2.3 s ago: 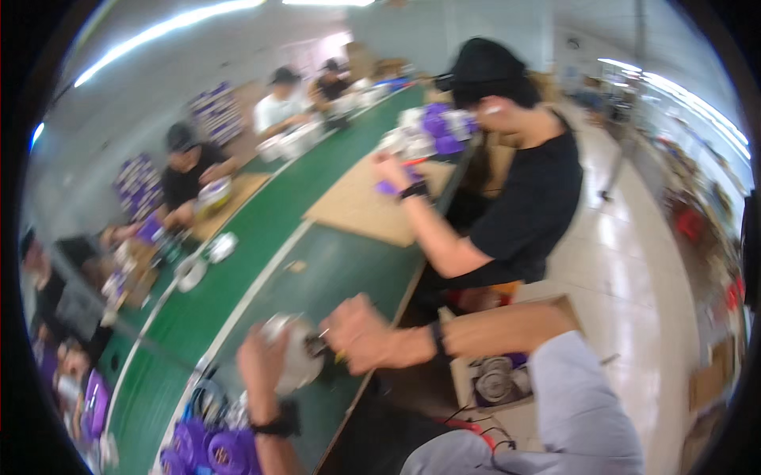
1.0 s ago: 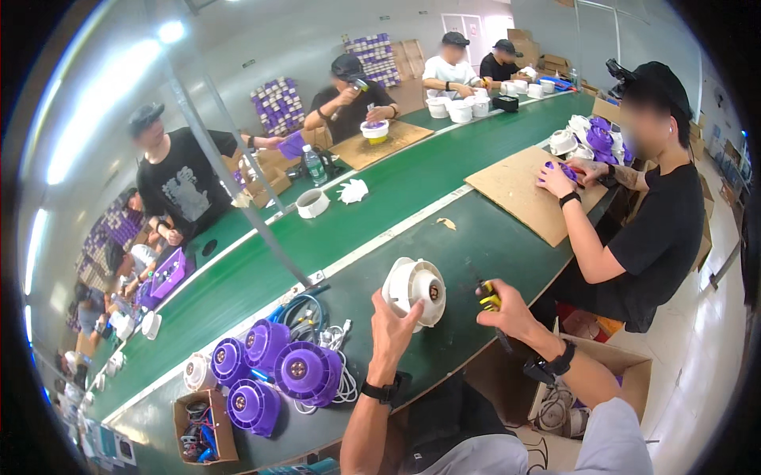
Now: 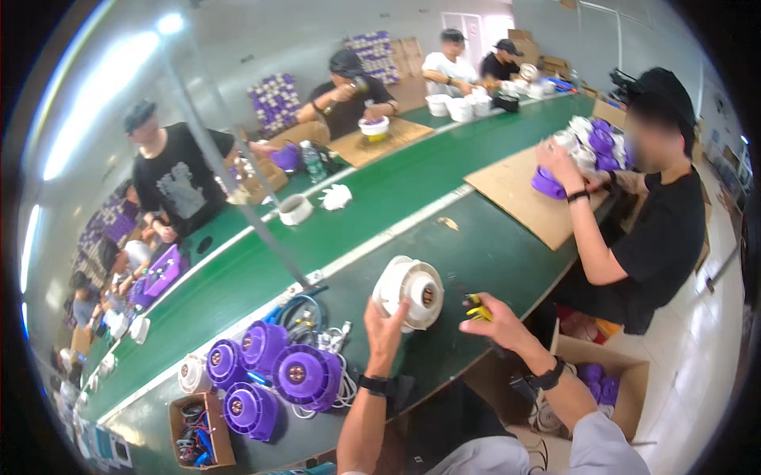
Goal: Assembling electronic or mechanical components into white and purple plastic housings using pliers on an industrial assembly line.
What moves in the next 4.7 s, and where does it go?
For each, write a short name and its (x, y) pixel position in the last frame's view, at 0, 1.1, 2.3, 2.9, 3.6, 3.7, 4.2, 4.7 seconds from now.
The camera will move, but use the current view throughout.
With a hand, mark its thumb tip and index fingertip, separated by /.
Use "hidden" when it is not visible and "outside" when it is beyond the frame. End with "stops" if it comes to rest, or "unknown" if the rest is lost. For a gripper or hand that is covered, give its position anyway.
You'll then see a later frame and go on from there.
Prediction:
white round plastic housing: (409, 293) (418, 296) (446, 285) (440, 286) (433, 297) (433, 297) (426, 307) (423, 304)
yellow and black pliers: (476, 308) (464, 311) (483, 316) (476, 308) (474, 322) (474, 323) (470, 322) (476, 325)
small wired motor component: (428, 296) (442, 305) (461, 302) (459, 300) (450, 307) (450, 307) stops
left hand: (409, 299)/(396, 287) (425, 303)/(404, 297) (443, 305)/(419, 285) (447, 286)/(424, 271) (429, 289)/(414, 276) (428, 289)/(413, 277) (423, 302)/(416, 292) (418, 295)/(414, 291)
right hand: (467, 323)/(474, 300) (476, 330)/(479, 293) (483, 337)/(492, 319) (490, 328)/(495, 299) (478, 349)/(486, 322) (478, 346)/(488, 322) (483, 346)/(490, 319) (493, 338)/(497, 317)

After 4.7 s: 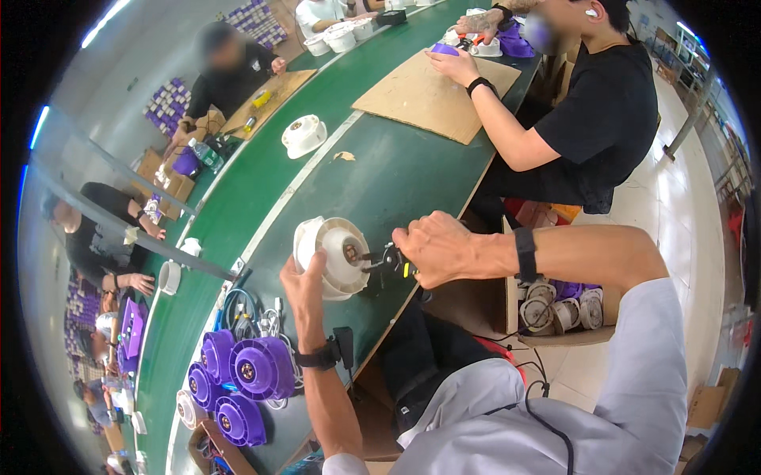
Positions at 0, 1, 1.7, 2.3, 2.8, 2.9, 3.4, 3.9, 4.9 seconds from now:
white round plastic housing: (332, 256) (338, 264) (342, 264) (311, 269) (338, 275) (342, 269) (307, 265) (318, 251) (322, 252)
yellow and black pliers: (396, 259) (390, 258) (398, 267) (411, 274) (408, 221) (409, 201) (379, 220) (405, 197) (377, 237)
small wired motor component: (352, 251) (363, 257) (367, 260) (327, 261) (343, 267) (346, 260) (321, 256) (325, 236) (342, 242)
left hand: (319, 251)/(319, 246) (329, 261)/(323, 252) (332, 259)/(324, 250) (306, 266)/(301, 257) (306, 266)/(317, 262) (304, 267)/(316, 260) (294, 275)/(292, 259) (306, 258)/(304, 244) (319, 263)/(312, 246)
right hand: (421, 266)/(416, 242) (416, 261)/(407, 236) (419, 288)/(432, 268) (429, 288)/(440, 271) (408, 252)/(413, 225) (395, 225)/(405, 214) (371, 244)/(370, 205) (398, 216)/(393, 203) (403, 255)/(376, 212)

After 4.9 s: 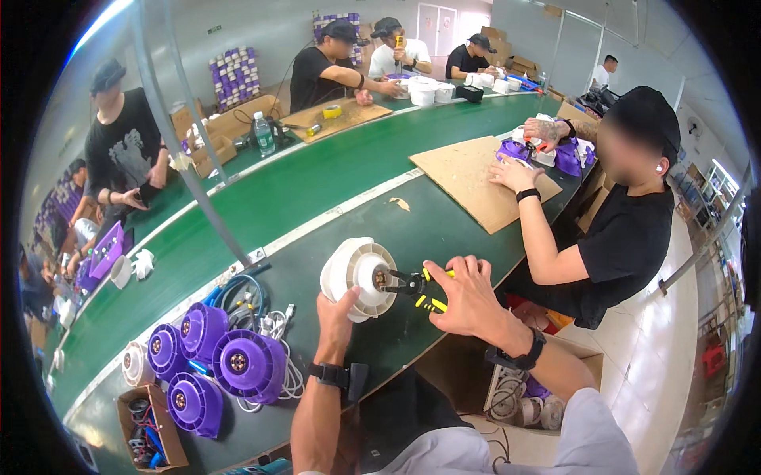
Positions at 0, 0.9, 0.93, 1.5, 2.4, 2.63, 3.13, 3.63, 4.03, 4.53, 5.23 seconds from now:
white round plastic housing: (359, 279) (357, 280) (356, 279) (347, 281) (346, 283) (339, 284) (324, 286) (323, 281) (312, 250) (285, 197) (289, 140)
yellow and black pliers: (421, 286) (416, 282) (416, 280) (415, 284) (416, 291) (421, 308) (451, 319) (472, 292) (440, 243) (406, 224) (389, 211)
small wired motor component: (382, 278) (385, 279) (385, 278) (380, 281) (379, 288) (376, 298) (400, 313) (421, 259) (409, 195) (387, 178) (372, 167)
right hand: (436, 310)/(431, 264) (442, 302)/(428, 261) (442, 302)/(429, 260) (444, 300)/(430, 264) (442, 314)/(435, 274) (439, 329)/(446, 308) (475, 340)/(470, 296) (486, 326)/(465, 301) (455, 268)/(424, 260) (418, 245)/(389, 242) (409, 236)/(374, 237)

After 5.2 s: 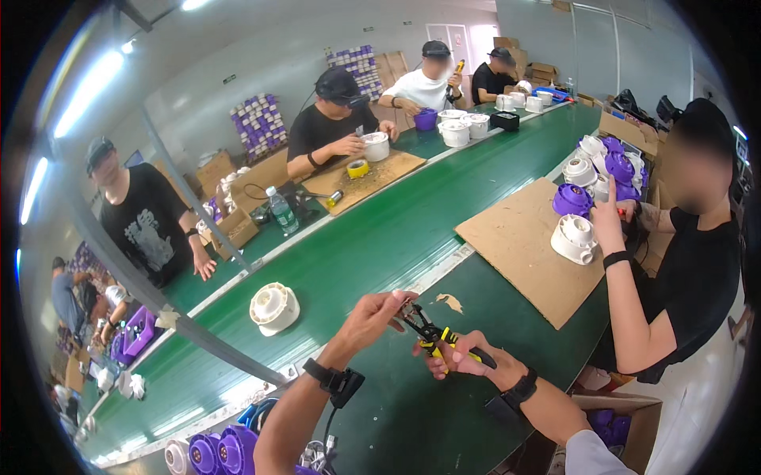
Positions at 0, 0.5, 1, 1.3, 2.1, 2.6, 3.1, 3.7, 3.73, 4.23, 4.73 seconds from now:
yellow and black pliers: (435, 338) (439, 340) (421, 348) (447, 324) (444, 336) (453, 349) (481, 368) (495, 375) stops
small wired motor component: (407, 309) (416, 311) (404, 317) (327, 268) (302, 275) (281, 306) (281, 306) (281, 306) (281, 306) (281, 306) hidden
left hand: (397, 289)/(414, 296) (365, 261)/(387, 272) (398, 305)/(399, 319) (340, 272)/(334, 283) (317, 284)/(297, 285) (430, 356)/(409, 341) (429, 425)/(426, 419) (389, 437)/(401, 437) (392, 438)/(402, 439) (427, 471)/outside outside
right hand: (461, 358)/(419, 355) (456, 360)/(422, 355) (423, 379)/(408, 352) (433, 353)/(444, 319) (438, 356)/(452, 323) (445, 364)/(460, 337) (475, 389)/(498, 349) (515, 421)/(535, 397) (523, 426)/(542, 404) outside outside

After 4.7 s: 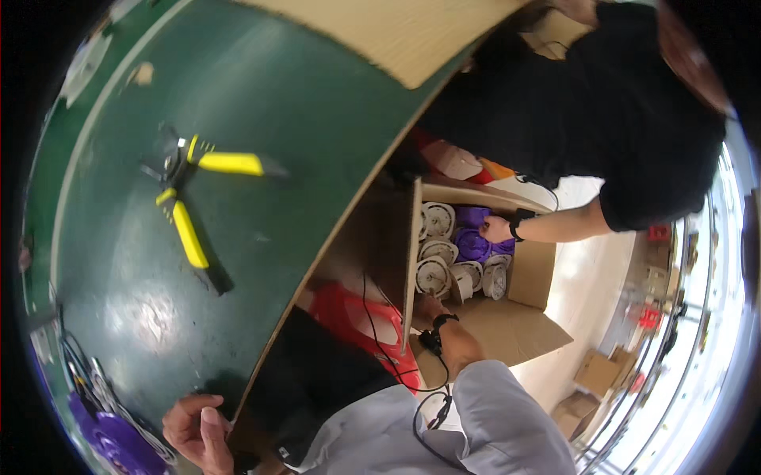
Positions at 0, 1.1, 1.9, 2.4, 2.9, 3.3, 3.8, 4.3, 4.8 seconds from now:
yellow and black pliers: (181, 169) (181, 169) (181, 169) (221, 155) (251, 106) (142, 281) (145, 279) (171, 267) (171, 277)
white round plastic housing: (432, 277) (492, 274) (159, 328) (125, 235) (133, 237) (118, 249) (116, 248) (120, 245) (126, 251)
left hand: (204, 401)/(215, 400) (232, 364)/(241, 360) (116, 420)/(107, 365) (75, 314)/(85, 261) (87, 315)/(101, 251) (94, 332)/(86, 266) (105, 329)/(95, 272) (120, 323)/(110, 282) (123, 318)/(110, 277)
right hand: (430, 305)/(433, 298) (509, 291)/(510, 284) (245, 213)/(257, 154) (264, 215)/(285, 108) (296, 152)/(312, 90) (197, 308)/(143, 222) (191, 314)/(150, 218) (206, 306)/(180, 217) (207, 321)/(191, 239)

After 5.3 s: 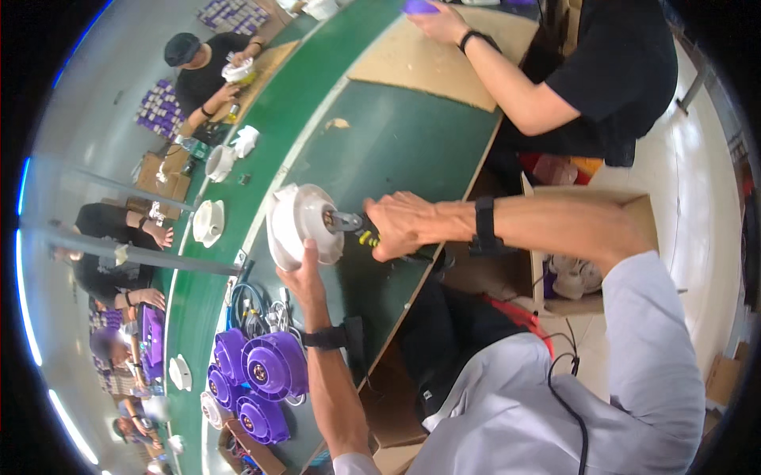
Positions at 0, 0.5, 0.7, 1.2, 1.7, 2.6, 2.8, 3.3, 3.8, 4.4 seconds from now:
yellow and black pliers: (360, 224) (362, 232) (359, 231) (380, 161) (395, 160) (368, 220) (366, 224) (369, 230) stops
white round plastic housing: (304, 227) (309, 236) (307, 238) (305, 231) (304, 232) (312, 230) (310, 232) (313, 237) stops
left hand: (308, 239)/(294, 230) (306, 250)/(284, 237) (306, 252)/(282, 238) (286, 243)/(273, 232) (288, 245)/(275, 235) (308, 242)/(288, 233) (308, 244)/(286, 236) (315, 249)/(292, 241) (316, 247)/(288, 238) (316, 254)/(289, 242)
right hand: (387, 246)/(384, 217) (391, 247)/(393, 237) (393, 252)/(394, 242) (377, 190)/(389, 159) (390, 189)/(398, 146) (399, 238)/(396, 217) (398, 240)/(396, 225) (397, 243)/(403, 237) (406, 243)/(405, 238) (403, 245)/(408, 241)

